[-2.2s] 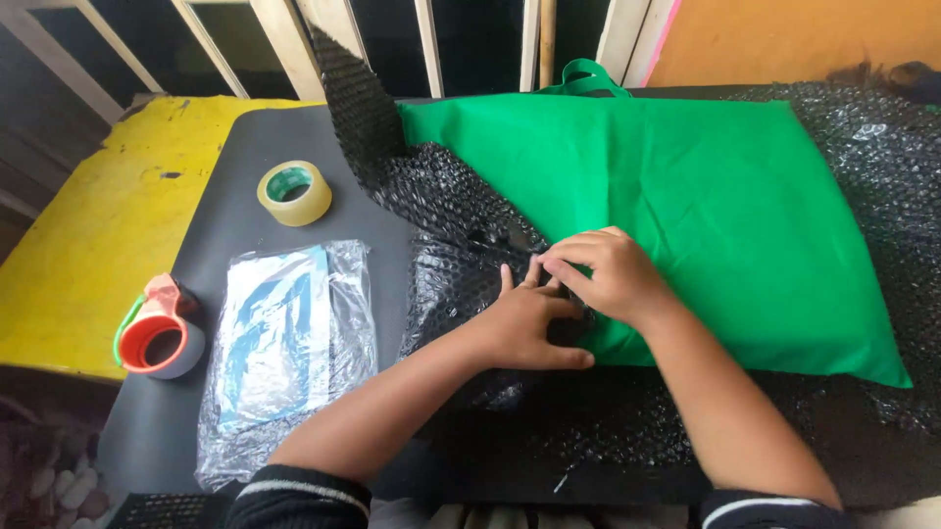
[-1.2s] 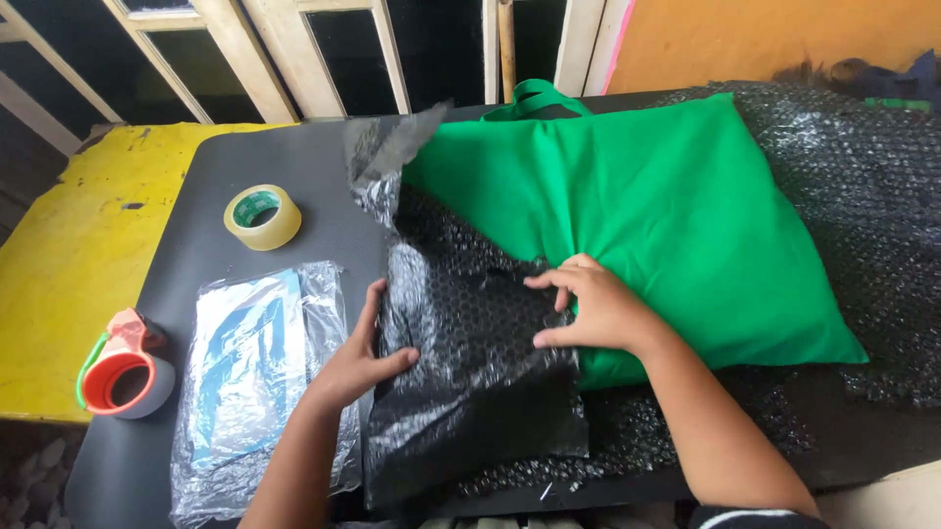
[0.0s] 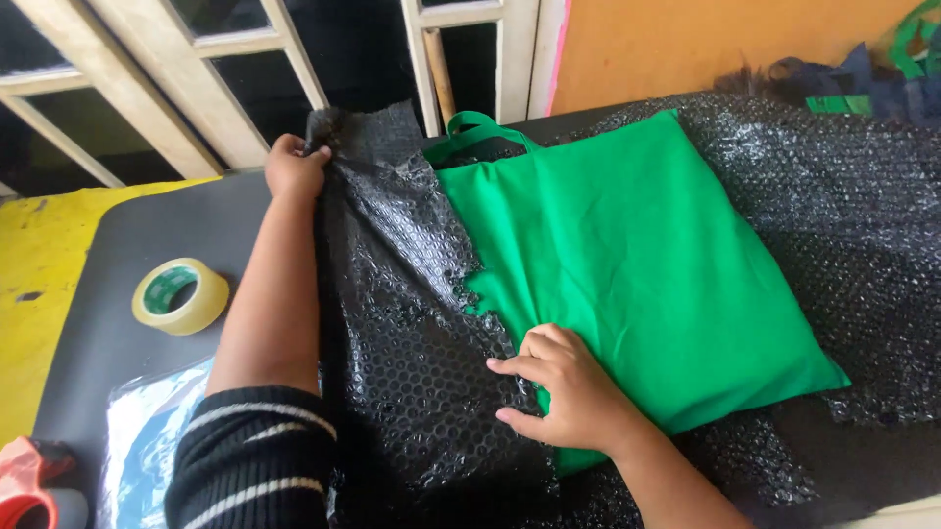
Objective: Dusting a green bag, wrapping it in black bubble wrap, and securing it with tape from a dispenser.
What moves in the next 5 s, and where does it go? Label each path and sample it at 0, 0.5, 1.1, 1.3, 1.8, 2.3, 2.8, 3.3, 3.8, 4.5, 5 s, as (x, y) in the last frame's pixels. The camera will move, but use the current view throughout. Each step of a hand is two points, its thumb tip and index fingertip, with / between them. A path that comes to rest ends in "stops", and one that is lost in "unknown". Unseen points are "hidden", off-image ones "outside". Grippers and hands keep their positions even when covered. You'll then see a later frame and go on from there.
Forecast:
black bubble wrap sheet: (419, 331) (429, 355) (432, 369) (432, 368) (405, 372) (896, 317) (917, 304) (567, 345) (549, 383) (526, 369) (533, 375)
green tote bag: (617, 287) (617, 287) (617, 287) (596, 283) (557, 275) (475, 135) stops
left hand: (328, 153)/(312, 156) (369, 216)/(334, 173) (456, 389)/(432, 312) (456, 389)/(429, 311) (413, 385)/(393, 305) (410, 387)/(389, 307) (424, 387)/(399, 308) (372, 363)/(365, 358) (368, 327)/(362, 325) (335, 350)/(320, 344) (350, 360)/(358, 318)
right hand: (497, 415)/(488, 368) (503, 398)/(511, 383) (842, 326)/(843, 290) (777, 327)/(782, 297) (730, 317)/(737, 310) outside outside outside outside (743, 436)/(754, 414) (781, 494)/(798, 435)

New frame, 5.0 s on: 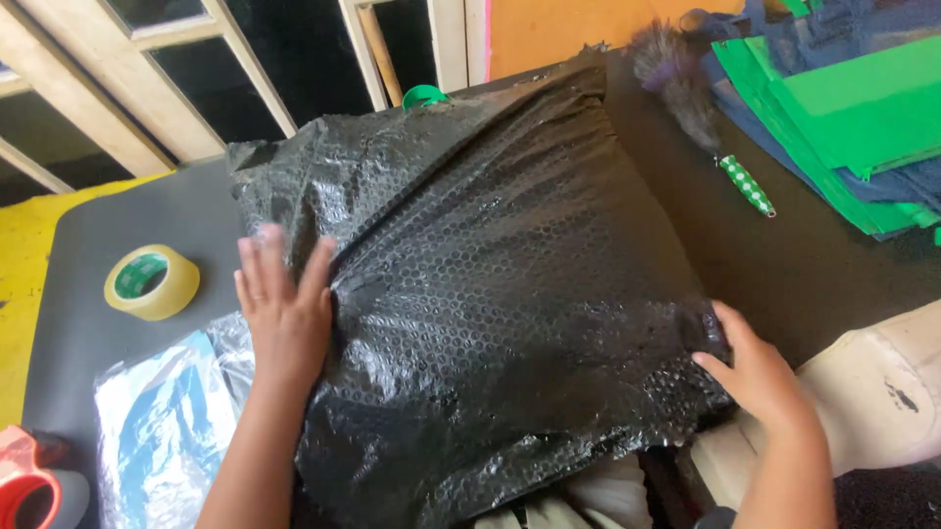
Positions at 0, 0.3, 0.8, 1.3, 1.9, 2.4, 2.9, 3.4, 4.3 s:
black bubble wrap sheet: (485, 287) (488, 279) (442, 269) (425, 254) (451, 261) (461, 303) (463, 303) (454, 266) (396, 286)
green tote bag: (423, 98) (423, 98) (423, 98) (423, 98) (423, 98) (408, 103) (410, 107) (274, 187) (234, 344)
left hand: (321, 295)/(322, 251) (329, 296)/(346, 263) (331, 301)/(346, 265) (331, 291)/(342, 260) (340, 296)/(336, 262) (330, 336)/(308, 285) (341, 367)/(315, 317) (537, 459)/(482, 363) (411, 466)/(387, 386)
right hand: (701, 357)/(711, 310) (709, 217)/(709, 164) (571, 83)/(594, 85) (547, 78)/(551, 83) (428, 179)/(402, 147) (444, 396)/(399, 373) (463, 403)/(484, 343) (556, 280)/(568, 227) (620, 308)/(582, 289)

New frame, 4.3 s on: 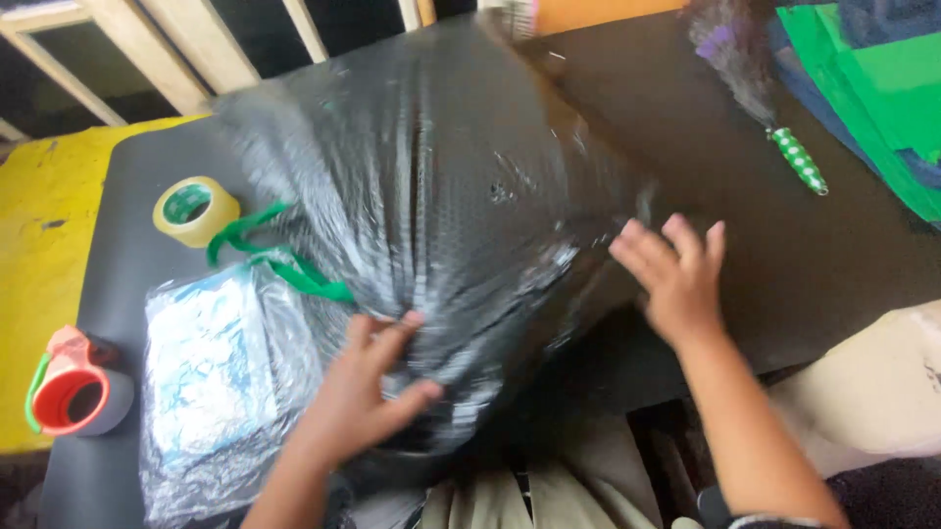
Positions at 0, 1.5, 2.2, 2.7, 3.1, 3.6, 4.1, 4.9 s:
black bubble wrap sheet: (434, 220) (455, 191) (450, 185) (450, 201) (473, 192) (461, 189) (459, 188) (464, 194)
green tote bag: (279, 257) (498, 367) (517, 368) stops
left hand: (436, 387)/(418, 312) (325, 314)/(269, 285) (413, 353)/(354, 259) (506, 220)/(523, 192) (564, 226)/(575, 206) (568, 236)/(568, 199) (527, 224)/(507, 165) (345, 223)/(324, 180)
right hand: (653, 267)/(617, 243) (635, 227)/(639, 226) (669, 178)/(677, 158) (627, 162)/(613, 149) (619, 146)/(619, 138) (633, 162)/(634, 165) (636, 165)/(661, 120) (559, 176)/(581, 126)

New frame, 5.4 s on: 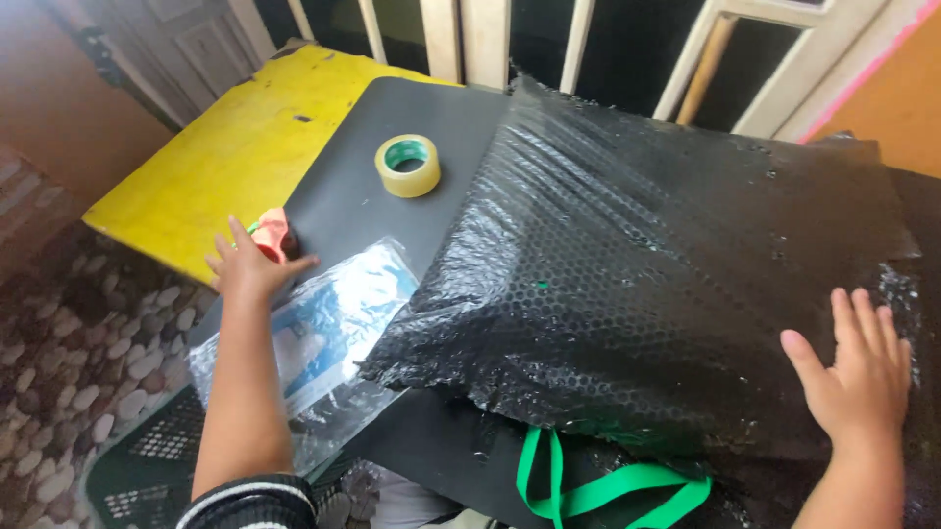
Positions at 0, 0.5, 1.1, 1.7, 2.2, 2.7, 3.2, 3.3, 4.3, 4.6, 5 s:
orange tape dispenser: (271, 238) (378, 211) (805, 276) (810, 299) (816, 283) (793, 291) (820, 295) (823, 296) (863, 329) (831, 335) (833, 337)
strip of clear tape: hidden hidden hidden hidden hidden hidden hidden hidden outside (905, 321) (912, 325)
left hand: (312, 255)/(231, 214) (392, 262)/(351, 187) (791, 307)/(779, 224) (761, 344)/(782, 238) (759, 329)/(774, 257) (725, 334)/(705, 324) (740, 343)/(713, 323) (742, 351)/(715, 324) (748, 346)/(699, 336) (714, 350)/(691, 351) (713, 344)/(690, 342)
right hand: (790, 337)/(840, 292) (809, 309)/(828, 297) (815, 291)/(841, 303) (911, 296)/outside (849, 265)/(869, 266) (860, 277)/(869, 284) (879, 306)/(902, 315) (880, 309)/(896, 319) outside outside outside

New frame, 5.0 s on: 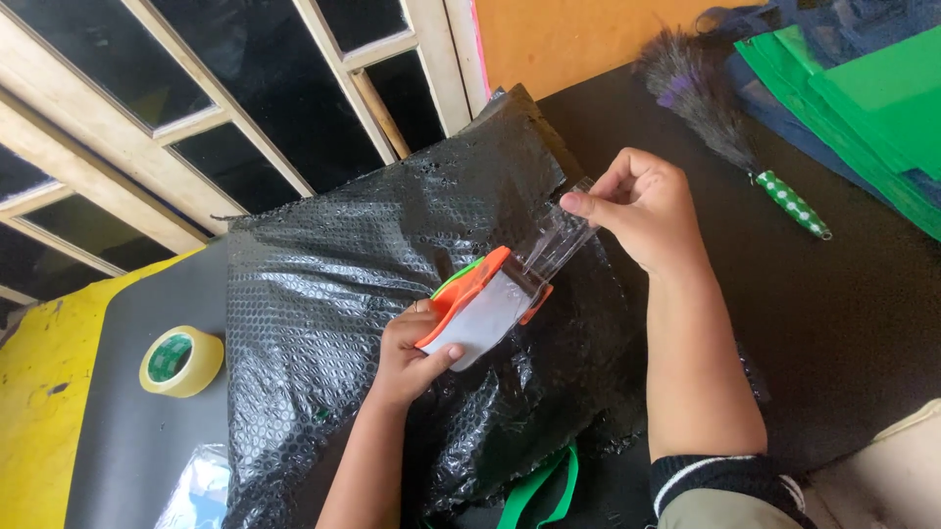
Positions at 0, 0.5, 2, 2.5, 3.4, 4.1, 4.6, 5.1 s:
orange tape dispenser: (482, 307) (473, 303) outside (64, 467) (164, 468) stops
strip of clear tape: (559, 235) (557, 239) (613, 169) (655, 114) (670, 92) (664, 135) (657, 133) (630, 127)
left hand: (463, 347)/(458, 351) (457, 334)/(452, 340) (17, 459)/(9, 460) (180, 377)/(146, 366) (482, 244)/(487, 222) (524, 289)/(522, 245) (564, 264)/(565, 226) (573, 268)/(574, 229)
right hand: (564, 198)/(589, 198) (577, 205)/(609, 210) (627, 142)/(655, 155) (670, 148)/(681, 158) (589, 228)/(652, 117) (605, 216)/(646, 116) (614, 196)/(636, 120) (604, 166)/(622, 144)

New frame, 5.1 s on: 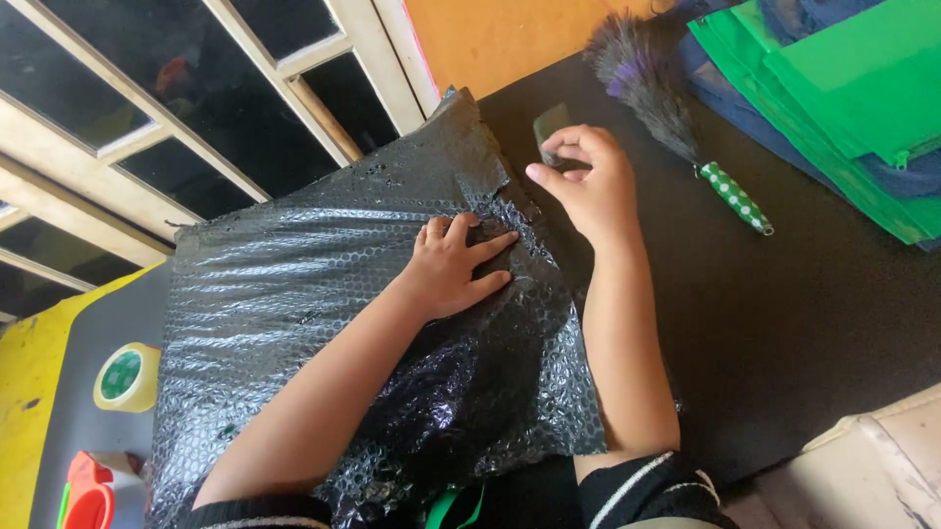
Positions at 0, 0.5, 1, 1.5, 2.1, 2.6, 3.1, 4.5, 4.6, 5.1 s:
black bubble wrap sheet: (375, 331) (363, 326) (362, 329) (367, 328) (363, 322) (364, 324) (362, 321) (346, 332) (346, 332) (351, 359)
strip of clear tape: (553, 129) (506, 163) (476, 184) (506, 188) (510, 197) (508, 200) (501, 207) (492, 206) stops
left hand: (507, 279)/(511, 236) (506, 278)/(510, 235) (508, 278)/(511, 233) (509, 276)/(511, 233) (511, 278)/(513, 237) (510, 279)/(513, 239) (511, 280)/(508, 246) (472, 312)/(480, 251) (432, 329)/(450, 259) outside/(270, 498)
right hand: (529, 171)/(547, 147) (504, 163)/(523, 159) (489, 177)/(514, 168) (511, 186)/(536, 170) (514, 194)/(539, 180) (519, 196)/(537, 169) (490, 224)/(517, 180) (544, 191)/(570, 130) (529, 215)/(545, 147) outside/(386, 467)

